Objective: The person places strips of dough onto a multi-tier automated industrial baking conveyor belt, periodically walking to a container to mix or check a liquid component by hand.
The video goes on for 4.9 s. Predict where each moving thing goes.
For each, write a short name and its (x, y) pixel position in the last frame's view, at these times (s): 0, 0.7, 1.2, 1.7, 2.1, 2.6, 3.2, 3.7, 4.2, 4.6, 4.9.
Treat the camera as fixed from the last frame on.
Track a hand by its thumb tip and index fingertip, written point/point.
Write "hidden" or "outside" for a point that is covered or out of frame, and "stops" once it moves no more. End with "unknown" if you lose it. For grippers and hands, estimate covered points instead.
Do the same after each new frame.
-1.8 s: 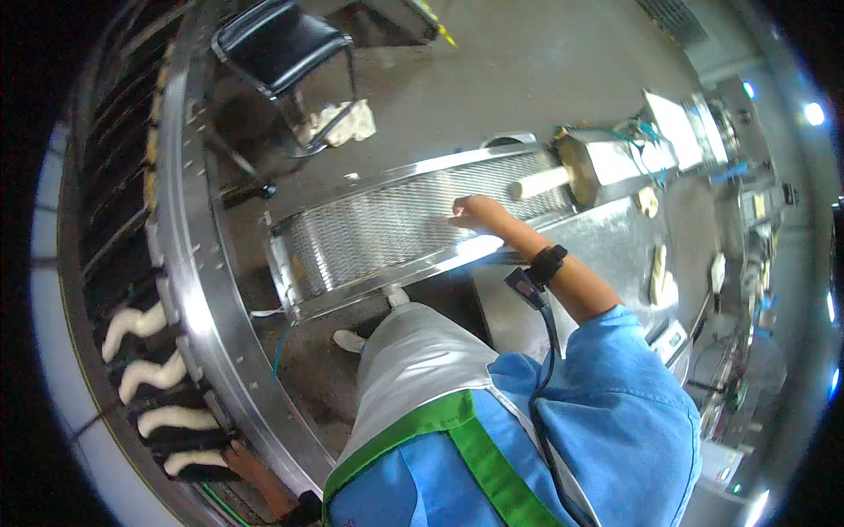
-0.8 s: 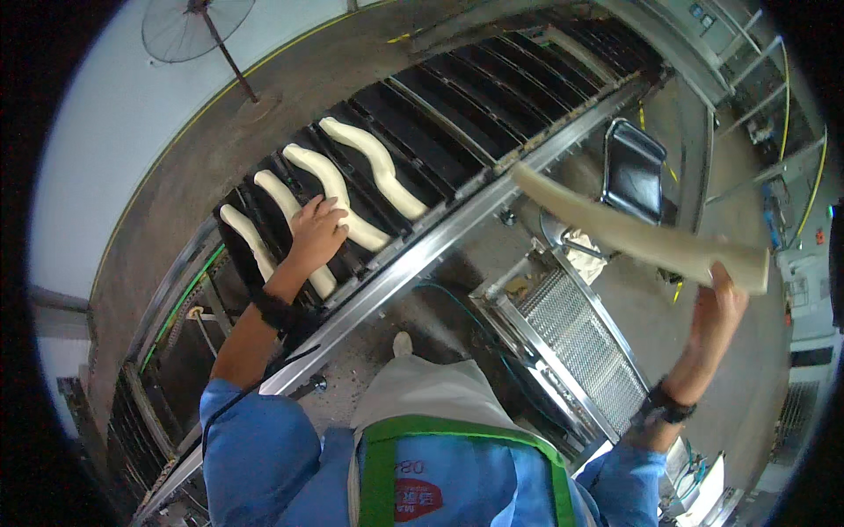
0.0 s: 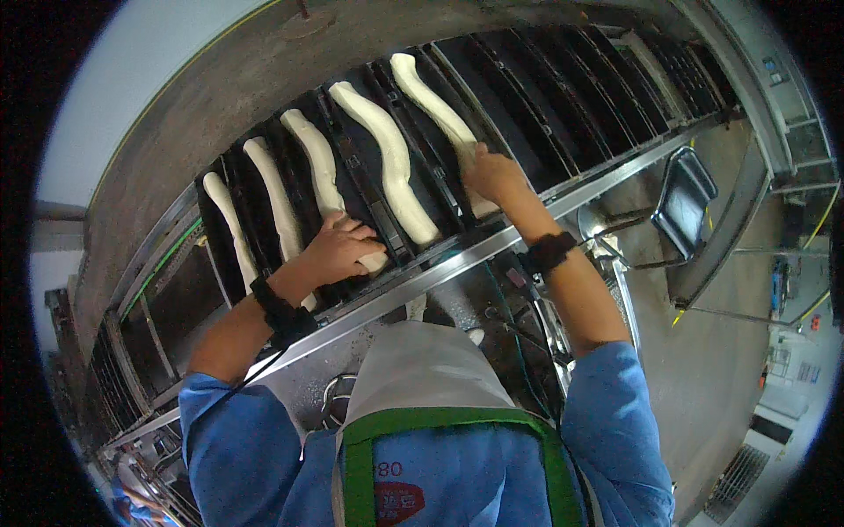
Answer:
wavy dough strip: (327, 184) (356, 217) (356, 217) hidden hidden hidden hidden hidden hidden hidden hidden
dough strip: (446, 121) (474, 131) (485, 124) (448, 172) (437, 182) (420, 200) (420, 200) (420, 200) hidden hidden hidden
dough strip: hidden hidden (687, 371) (687, 371) (676, 360) (658, 337) (726, 170) (576, 103) stops
dough strip: hidden hidden hidden hidden hidden hidden hidden hidden (681, 372) (653, 374) (669, 354)
left hand: (362, 263)/(378, 253) (419, 102)/(422, 101) (400, 85)/(396, 84) (390, 122)/(385, 120) (622, 139)/(618, 134) (650, 196)/(646, 192) (634, 161)/(617, 140) (592, 131)/(567, 120) (605, 124)/(583, 95) (589, 142)/(580, 114) (593, 148)/(574, 114)
right hand: (479, 175)/(485, 153) (488, 222)/(474, 195) (485, 235)/(473, 227) (640, 271)/(640, 261) (666, 377)/(679, 369) (661, 376)/(670, 363) (740, 190)/(732, 178) (660, 156)/(656, 156) (662, 330)/(660, 328) (656, 403)/(665, 398) (680, 378)/(685, 372)

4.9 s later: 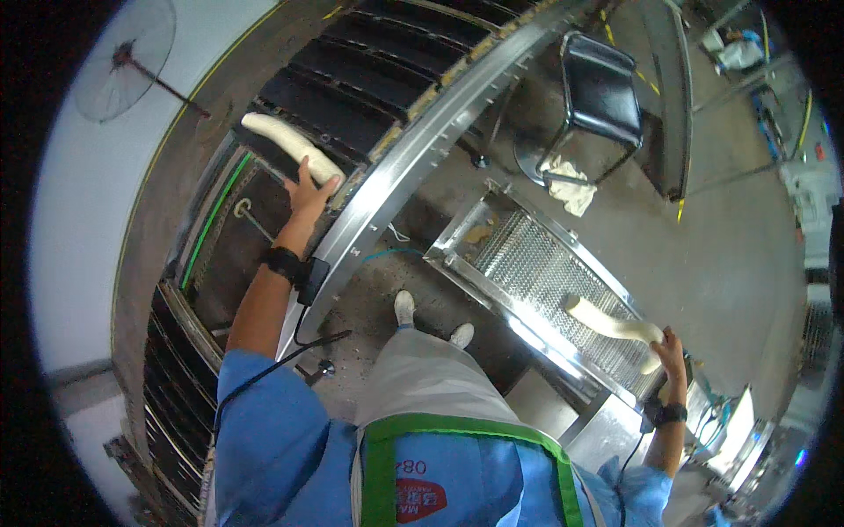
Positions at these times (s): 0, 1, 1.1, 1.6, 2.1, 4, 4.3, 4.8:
dough strip: (620, 328) (309, 114) (309, 114) (319, 109) (325, 103) (283, 139) stops
dough strip: hidden hidden hidden hidden hidden hidden (639, 355) (610, 352)
left hand: (338, 178)/(303, 157) (345, 199)/(314, 170) (344, 192)/(313, 165) (357, 194)/(324, 168) (357, 190)/(327, 160) (330, 210)/(301, 182) (310, 197)/(295, 173) (289, 213)/(277, 187)
right hand: (654, 345)/(659, 333) (400, 116)/(403, 111) (405, 127)/(408, 127) (341, 128)/(338, 103) (358, 124)/(364, 116) (424, 87)/(435, 85) (565, 268)/(570, 262) (636, 376)/(646, 365)

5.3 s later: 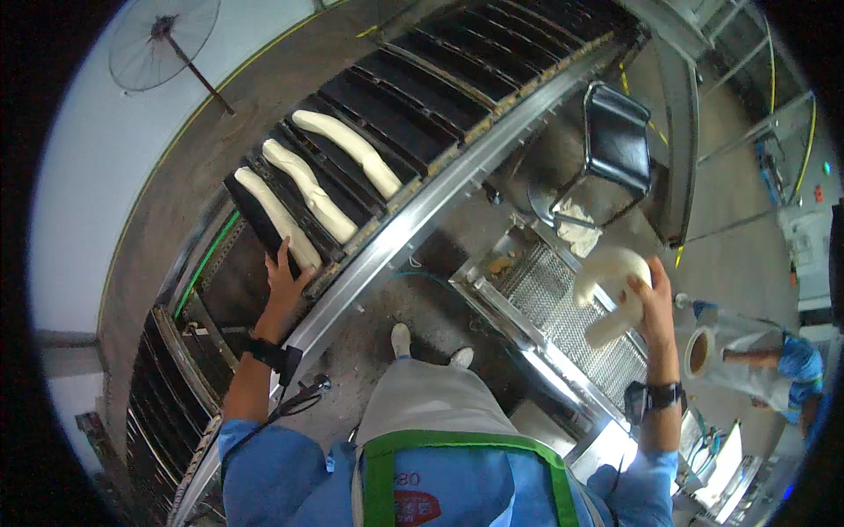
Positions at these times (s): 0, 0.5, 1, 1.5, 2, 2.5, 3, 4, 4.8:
dough strip: (620, 274) (393, 102) (416, 122) (391, 125) (365, 130) (343, 128) (336, 108) hidden hidden
dough strip: hidden hidden (686, 326) (669, 341) (672, 310) (587, 12) (304, 161) stops
dough strip: hidden hidden hidden hidden hidden hidden hidden (708, 289) (671, 289)
left hand: (312, 270)/(287, 238) (312, 272)/(285, 242) (369, 147)/(377, 136) (340, 172)/(333, 159) (362, 167)/(355, 166) (356, 173)/(349, 162) (348, 166)/(350, 155) (475, 113)/(475, 117) (555, 137)/(551, 137)
right hand: (633, 279)/(634, 266) (448, 72)/(452, 74) (594, 237)/(588, 241) (664, 368)/(671, 357) (685, 329)/(692, 315) (620, 63)/(611, 65) (431, 134)/(424, 134) (657, 261)/(651, 263) (685, 321)/(694, 313)

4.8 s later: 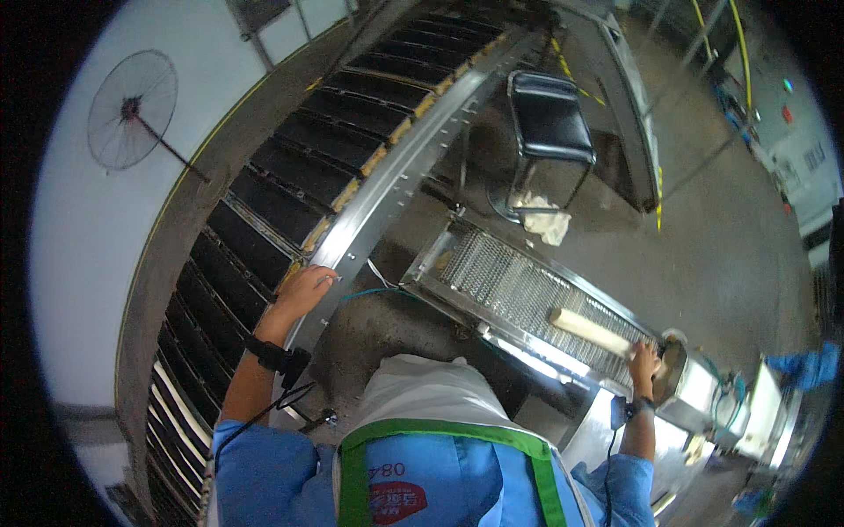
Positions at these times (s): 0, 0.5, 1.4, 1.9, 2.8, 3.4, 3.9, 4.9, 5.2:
dough strip: (593, 333) (588, 316) (335, 95) (305, 166) (305, 166) hidden hidden (301, 166) (297, 164)
left hand: (328, 282)/(332, 277) (327, 273)/(332, 267) (276, 282)/(278, 278) (289, 233)/(289, 220) (288, 198)/(279, 201) (298, 191)/(287, 195) (335, 182)/(324, 181) (312, 176)/(294, 183) (309, 180)/(299, 178)
right hand: (625, 359)/(636, 344) (621, 353)/(631, 330) (372, 94)/(379, 88) (375, 167)/(385, 162) (604, 361)/(610, 365) (591, 415)/(594, 416) (582, 418)/(593, 419) (590, 421)/(598, 419) (590, 418)/(598, 417)

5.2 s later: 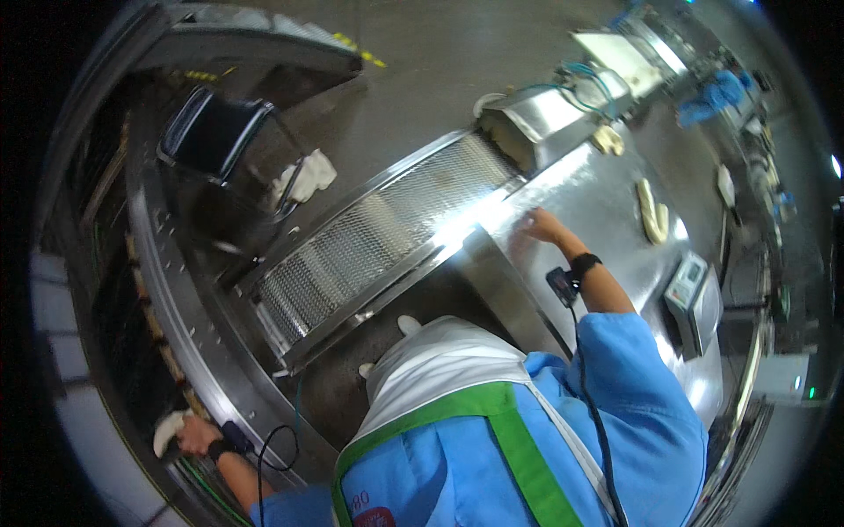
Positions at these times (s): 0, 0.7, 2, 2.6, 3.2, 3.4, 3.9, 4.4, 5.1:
dough strip: (167, 430) (194, 451) (175, 516) (134, 487) (65, 377) (125, 372) (185, 463) stops
dough strip: hidden (518, 154) (458, 183) (429, 172) (398, 178) (355, 188) (74, 321) (161, 422) (161, 422)
left hand: (184, 422)/(182, 430) (193, 467)/(186, 456) outside/(158, 519) (125, 499)/(103, 464) unknown
right hand: (516, 230)/(520, 220) (521, 228)/(526, 222) (481, 162)/(477, 150) (463, 157)/(457, 147) (411, 163)/(407, 158) (359, 172)/(359, 164) (76, 332)/(77, 315) (176, 280)/(181, 272) (512, 173)/(495, 156)

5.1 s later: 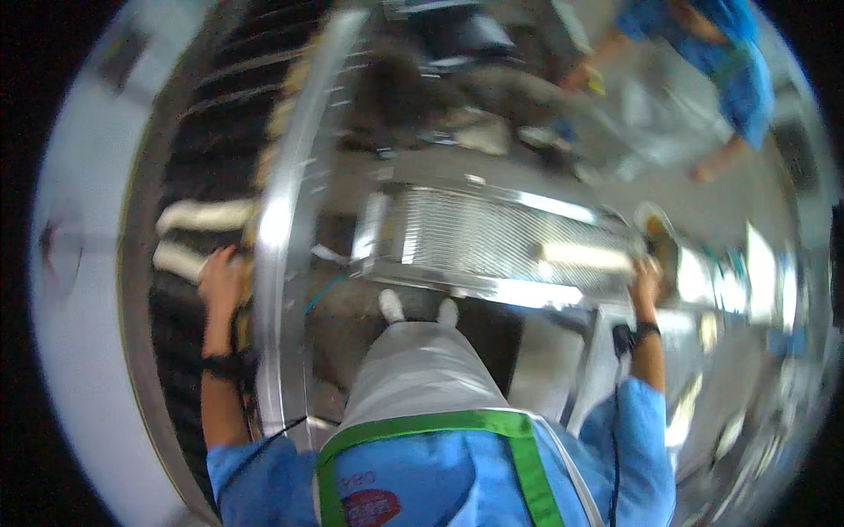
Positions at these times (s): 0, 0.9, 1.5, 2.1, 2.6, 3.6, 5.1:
dough strip: (589, 257) (253, 66) (218, 163) stops
dough strip: hidden hidden (629, 283) (613, 270) (604, 258) (206, 127) (206, 127)
left hand: (236, 263)/(228, 246) (263, 291)/(249, 274) (247, 273)/(239, 263) (238, 224)/(229, 215) (244, 299)/(228, 285) (248, 306)/(231, 290) (273, 244)/(262, 243)
right hand: (634, 279)/(634, 257) (194, 102)/(215, 79) (493, 212)/(496, 202) (629, 287)/(642, 267) (646, 263)/(648, 251) (286, 89)/(294, 80) (640, 281)/(644, 261)

